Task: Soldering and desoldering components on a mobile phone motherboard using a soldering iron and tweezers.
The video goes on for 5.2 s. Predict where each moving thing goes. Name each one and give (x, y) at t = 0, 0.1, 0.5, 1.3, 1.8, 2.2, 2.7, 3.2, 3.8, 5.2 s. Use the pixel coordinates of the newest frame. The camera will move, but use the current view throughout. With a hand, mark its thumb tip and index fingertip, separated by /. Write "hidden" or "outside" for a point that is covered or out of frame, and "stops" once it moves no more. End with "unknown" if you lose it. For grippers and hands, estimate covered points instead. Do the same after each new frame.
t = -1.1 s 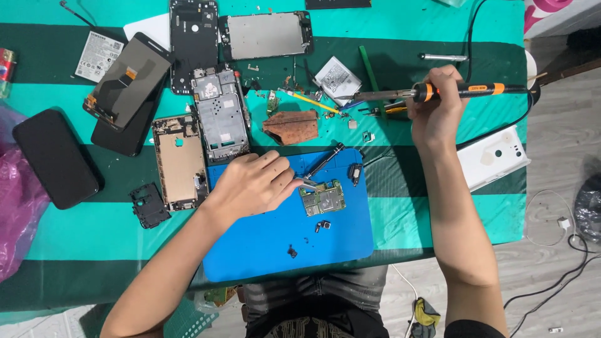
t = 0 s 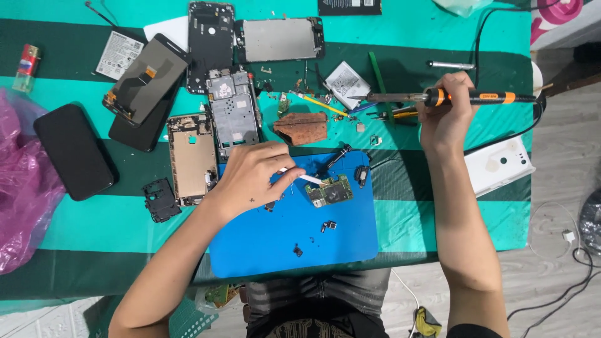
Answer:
black and orange soldering iron: (443, 97) (446, 96) (447, 96) (446, 96) (445, 96) (446, 95) (442, 97) (408, 120) (404, 118) (406, 115)
metal tweezers: (295, 175) (294, 171) (278, 153) (248, 118) (273, 139) (270, 140) (260, 136) (260, 138) (259, 140) (271, 154)
green phone motherboard: (330, 192) (330, 187) (322, 165) (287, 106) (299, 126) (302, 131) stops
left hand: (300, 166)/(287, 178) (297, 163)/(284, 175) (285, 145)/(273, 158) (246, 112)/(241, 126) (276, 142)/(263, 140) (280, 147)/(265, 135) (273, 145)/(255, 130) (277, 150)/(255, 131) (277, 153)/(250, 132) (283, 160)/(258, 150)
right hand: (448, 77)/(443, 89) (449, 76)/(445, 89) (451, 75)/(446, 87) (449, 75)/(444, 88) (449, 74)/(444, 88) (449, 74)/(443, 87) (445, 75)/(441, 88) (398, 99)/(402, 113) (393, 97)/(391, 111) (397, 96)/(396, 109)

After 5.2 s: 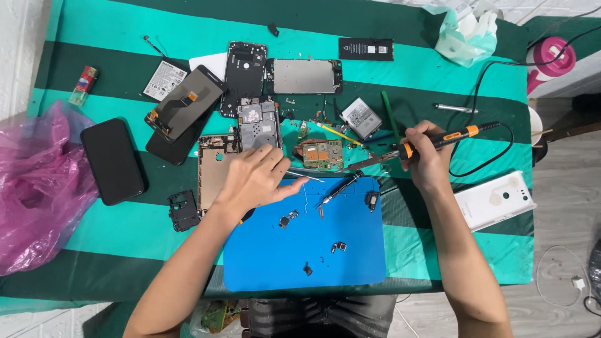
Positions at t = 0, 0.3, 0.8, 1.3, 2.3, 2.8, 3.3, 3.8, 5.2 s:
black and orange soldering iron: (415, 147) (417, 148) (432, 141) (425, 142) stops
metal tweezers: (292, 174) (293, 169) (285, 150) (285, 150) (272, 154) (270, 151) (268, 160) (270, 154) (268, 151)
left hand: (303, 179)/(280, 169) (302, 175)/(280, 166) (292, 155)/(279, 151) (292, 153)/(281, 149) (279, 159)/(261, 155) (275, 156)/(259, 153) (274, 160)/(255, 159) (277, 156)/(260, 153) (267, 145)/(254, 153)
right hand: (408, 130)/(406, 141) (411, 129)/(411, 141) (433, 121)/(430, 135) (425, 124)/(420, 136) stops

